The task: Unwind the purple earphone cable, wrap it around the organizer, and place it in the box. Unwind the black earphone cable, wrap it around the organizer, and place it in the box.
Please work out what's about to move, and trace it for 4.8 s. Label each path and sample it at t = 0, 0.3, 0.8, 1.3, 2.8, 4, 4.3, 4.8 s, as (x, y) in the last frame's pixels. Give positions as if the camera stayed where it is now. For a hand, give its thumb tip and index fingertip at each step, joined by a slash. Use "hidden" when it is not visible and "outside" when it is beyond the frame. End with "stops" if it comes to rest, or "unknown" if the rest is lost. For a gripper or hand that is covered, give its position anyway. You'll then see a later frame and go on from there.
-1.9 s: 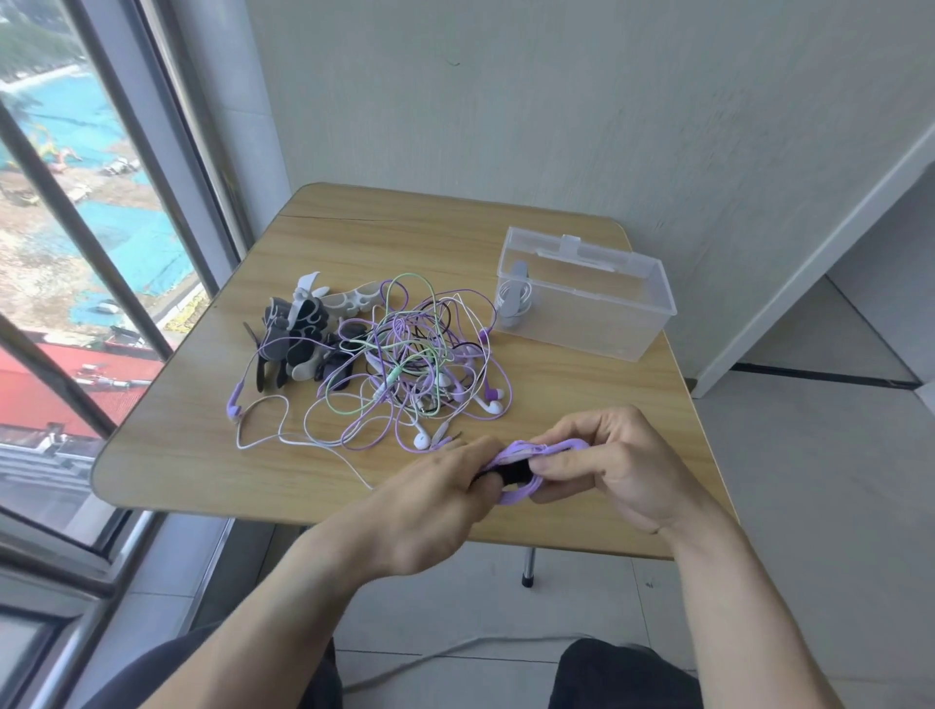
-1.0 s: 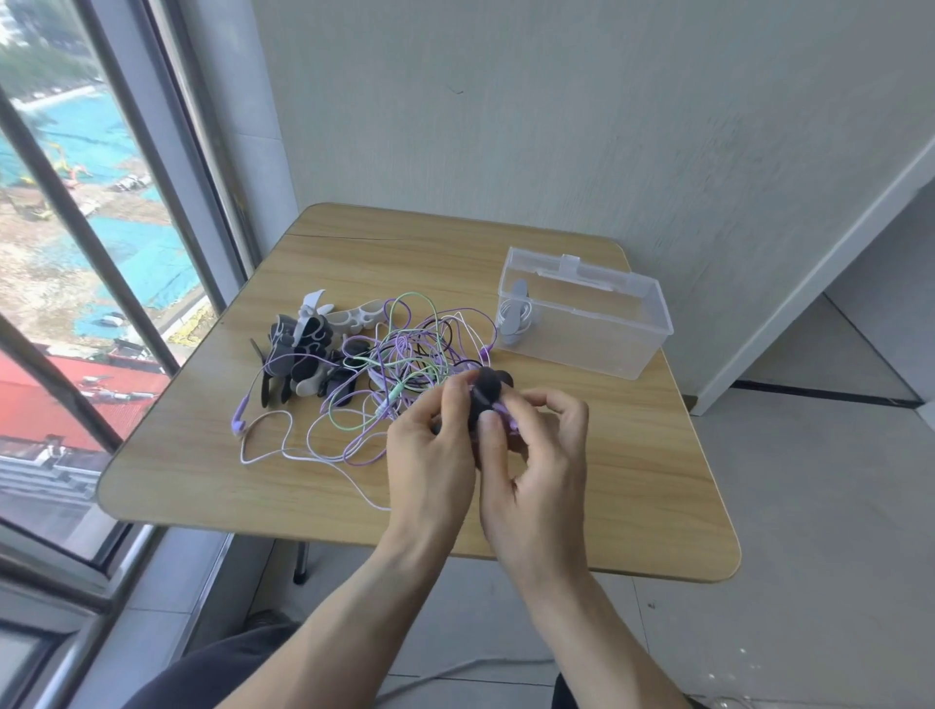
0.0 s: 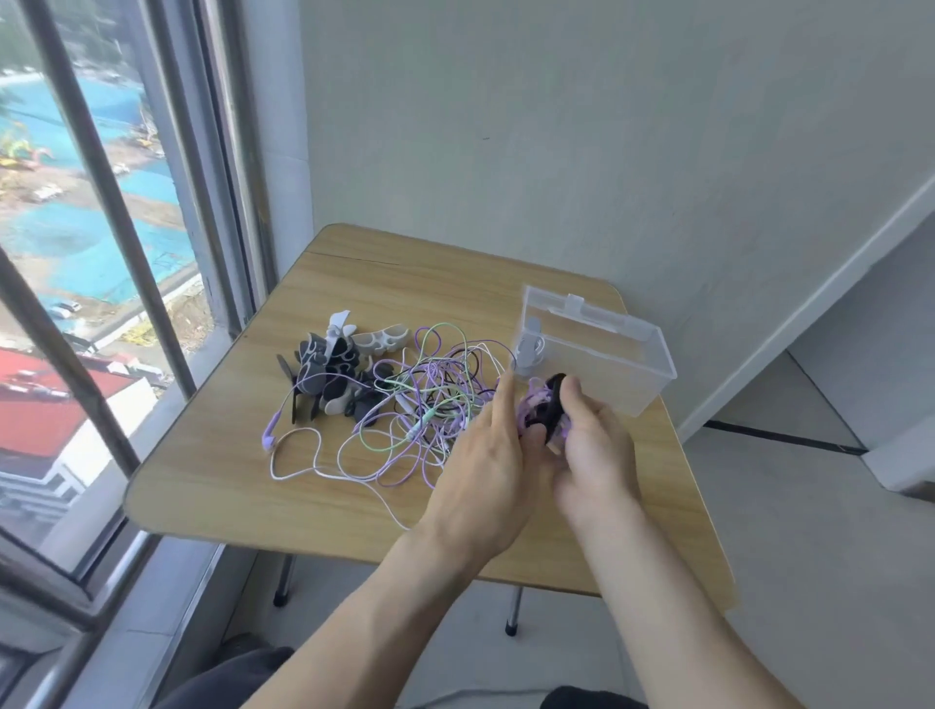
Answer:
coiled purple earphones on black organizer: (545, 408) (595, 311) (557, 354) (584, 363) stops
black earphone cable: (465, 373) (465, 373) (465, 373) (465, 373) (465, 435) (562, 332) (571, 321) (581, 286)
tangle of purple, white and green earphones: (435, 402) (435, 402) (435, 402) (458, 407) (481, 446) (573, 441) (555, 447) (547, 415)
left hand: (532, 418)/(519, 369) (442, 372)/(453, 367) (408, 372)/(409, 361) (441, 415)/(422, 380) (478, 408)/(452, 425) (566, 368)/(544, 306) (551, 381)/(548, 379) (514, 371)/(498, 375)
right hand: (565, 371)/(545, 387) (596, 276)/(607, 293) (572, 325)/(563, 334) (494, 411)/(492, 372) (559, 386)/(550, 391) (552, 271)/(559, 289) (578, 222)/(580, 242) (618, 164)/(623, 187)

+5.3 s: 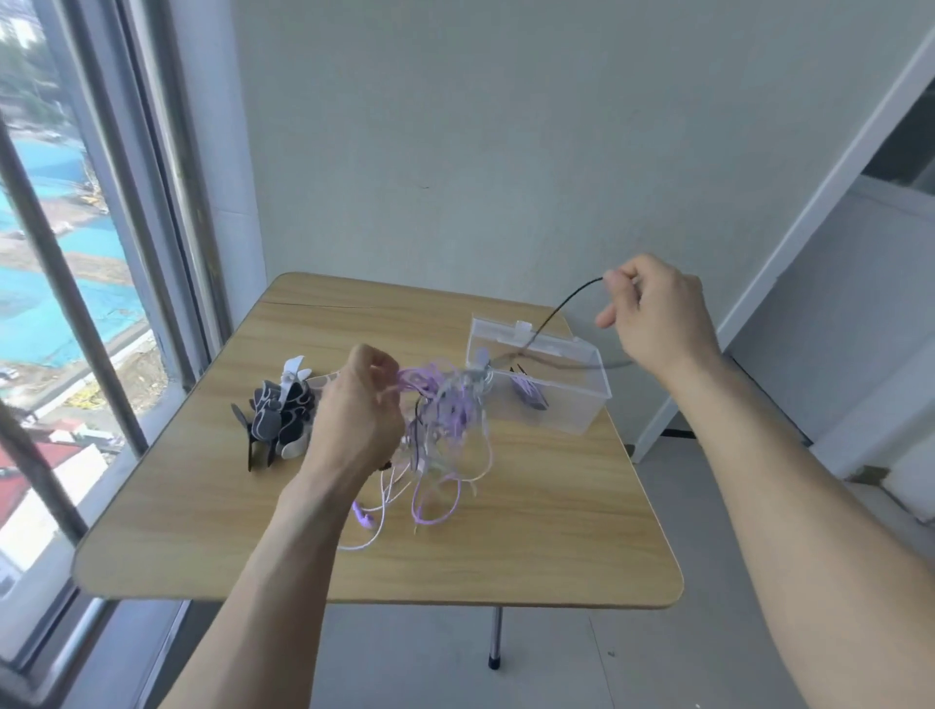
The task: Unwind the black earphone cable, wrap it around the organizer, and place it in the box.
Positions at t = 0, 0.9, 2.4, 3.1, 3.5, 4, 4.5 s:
black earphone cable: (555, 314) (521, 376) (529, 381) (554, 402) (541, 388) (529, 376) (477, 403)
tangle of purple, white and green earphones: (441, 421) (450, 468) (492, 468) (490, 464) (481, 484) (492, 493) (469, 484)
left hand: (399, 391)/(400, 367) (402, 353)/(409, 384) (506, 442)/(479, 372) (482, 417)/(485, 413) (445, 417)/(442, 374) (492, 456)/(487, 450) (460, 416)/(458, 428)
right hand: (613, 273)/(611, 295) (599, 375)/(591, 382) (542, 386)/(526, 407) (616, 362)/(599, 391) (562, 369)/(550, 398) (562, 358)/(540, 369) (508, 429)/(502, 414)

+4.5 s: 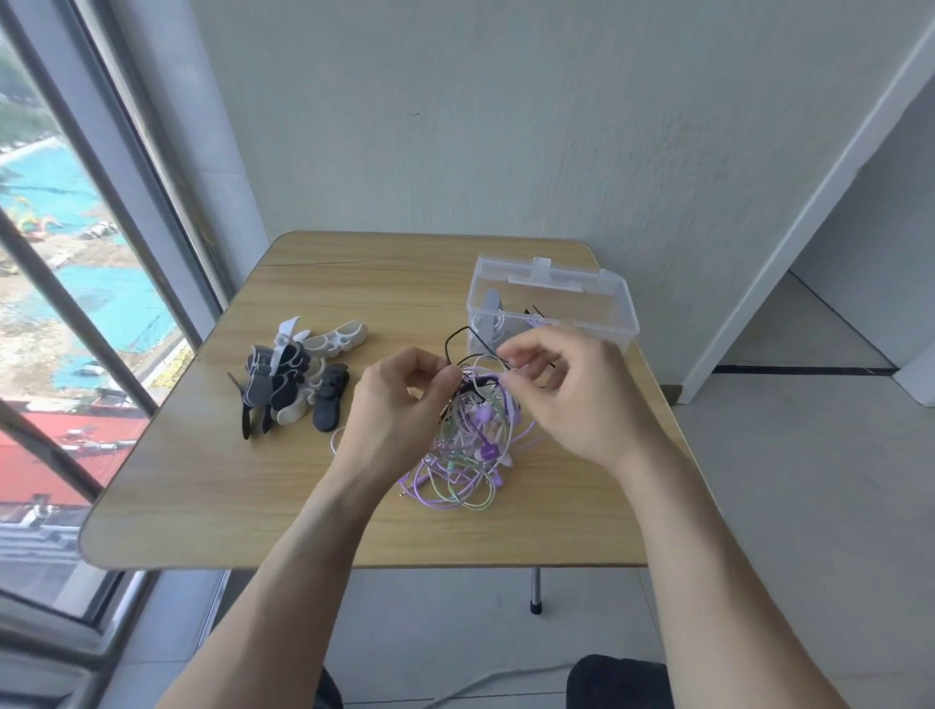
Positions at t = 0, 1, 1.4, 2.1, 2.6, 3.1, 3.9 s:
black earphone cable: (470, 351) (443, 356) (439, 359) (471, 338) (502, 338) (478, 313) (437, 342)
tangle of purple, white and green earphones: (467, 441) (458, 435) (443, 442) (467, 422) (497, 436) (483, 447) (501, 482)
left hand: (454, 368)/(452, 380) (433, 340)/(436, 361) (424, 344)/(425, 362) (394, 333)/(383, 333) (483, 369)/(480, 380) (436, 278)/(443, 297) (371, 287)/(318, 322)
right hand: (509, 377)/(499, 361) (481, 370)/(477, 361) (481, 376)/(471, 391) (508, 351)/(515, 361) (531, 313)/(533, 323) (469, 366)/(494, 357) (513, 438)/(520, 416)

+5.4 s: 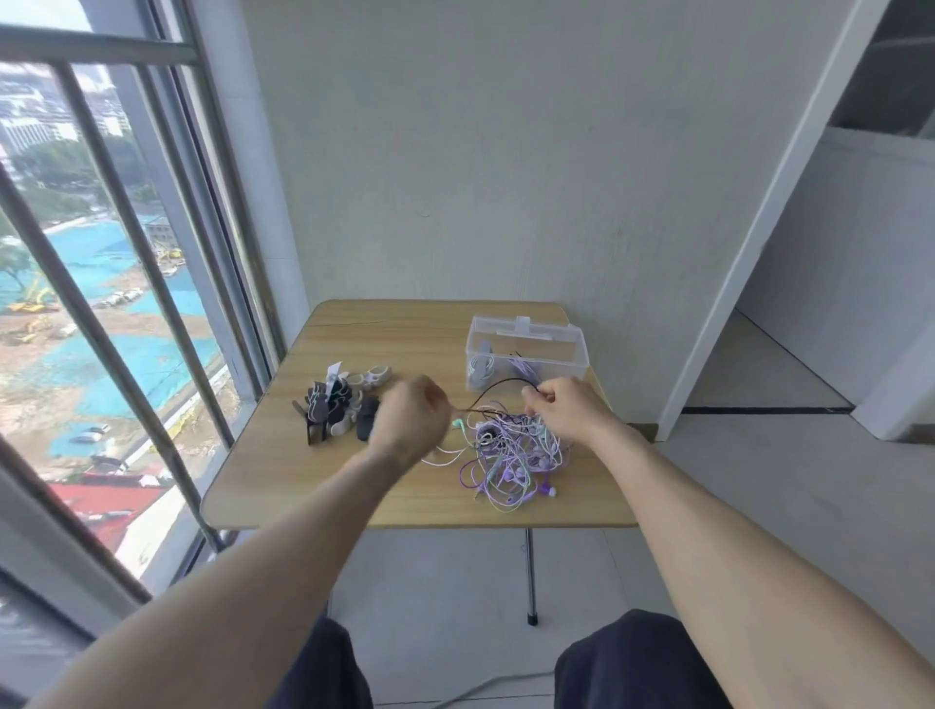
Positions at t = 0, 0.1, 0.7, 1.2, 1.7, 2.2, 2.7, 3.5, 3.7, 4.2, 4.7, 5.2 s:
black earphone cable: (494, 387) (497, 387) (471, 370) (494, 366) (485, 381) (469, 376) (481, 324) (481, 284) (471, 273) (481, 305) (454, 339) (483, 340)
tangle of purple, white and green earphones: (508, 455) (515, 456) (503, 450) (502, 451) (485, 452) (476, 462) (478, 444) (482, 450) (483, 447) (454, 440) (446, 446) (454, 445)
left hand: (441, 405)/(448, 406) (485, 424)/(488, 423) (449, 401)/(441, 394) (474, 395)/(475, 407) (474, 379)/(467, 388) (442, 360)/(449, 368) (425, 364)/(440, 353) (479, 391)/(461, 383) (486, 373)/(484, 373) (459, 366)/(448, 381) (435, 347)/(429, 368) (463, 398)/(464, 393)
right hand: (524, 387)/(528, 419) (519, 382)/(522, 417) (509, 373)/(522, 405) (504, 379)/(528, 409) (480, 403)/(483, 404) (453, 410)/(462, 421) (495, 317)/(493, 352) (534, 160)/(481, 251) (515, 129)/(462, 226) (484, 301)/(490, 271) (470, 340)/(468, 355) (512, 265)/(497, 281)

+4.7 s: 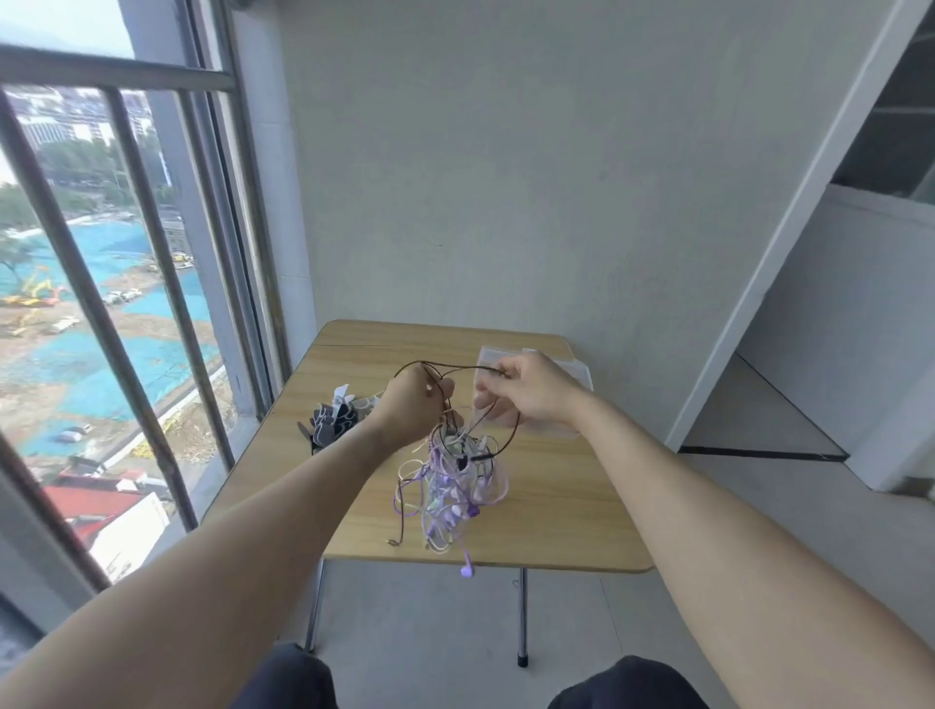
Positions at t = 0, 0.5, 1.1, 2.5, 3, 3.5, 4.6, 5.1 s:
black earphone cable: (467, 373) (496, 376) (513, 370) (518, 372) (500, 361) (506, 347) (524, 373) (511, 366)
left hand: (448, 379)/(440, 400) (472, 432)/(474, 427) (451, 443)/(453, 421) (416, 432)/(421, 440) (445, 420)/(450, 392) (451, 423)/(448, 423) (482, 450)/(461, 450) (479, 436)/(478, 448)
right hand: (483, 375)/(481, 390) (529, 305)/(515, 321) (569, 330)/(560, 333) (582, 339)/(578, 338) (549, 332)/(538, 335) (575, 310)/(562, 308) (572, 319)/(561, 323) (547, 302)/(537, 312)

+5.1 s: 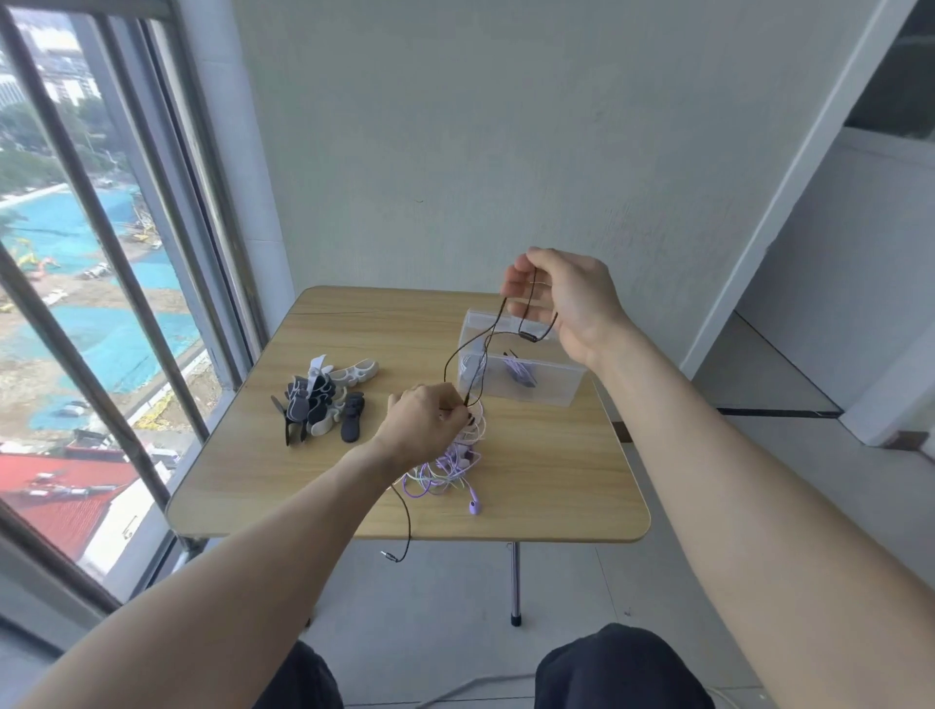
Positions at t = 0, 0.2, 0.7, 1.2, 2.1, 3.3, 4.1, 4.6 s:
black earphone cable: (492, 332) (500, 327) (520, 296) (540, 311) (543, 314) (492, 379) (482, 336) (482, 337)
tangle of purple, white and green earphones: (444, 460) (439, 459) (433, 446) (445, 434) (444, 437) (436, 431) (436, 453) (445, 458)
left hand: (461, 407)/(461, 420) (448, 373)/(433, 416) (446, 378)/(437, 375) (478, 368)/(467, 369) (471, 362)/(468, 362) (453, 361)/(436, 367) (451, 408)/(444, 401) (464, 398)/(450, 415)
right hand: (530, 258)/(519, 270) (557, 258)/(554, 272) (607, 234)/(600, 238) (604, 245)/(595, 247) (601, 247)/(594, 249) (461, 395)/(494, 373) (505, 291)/(506, 279) (507, 299)/(508, 289)

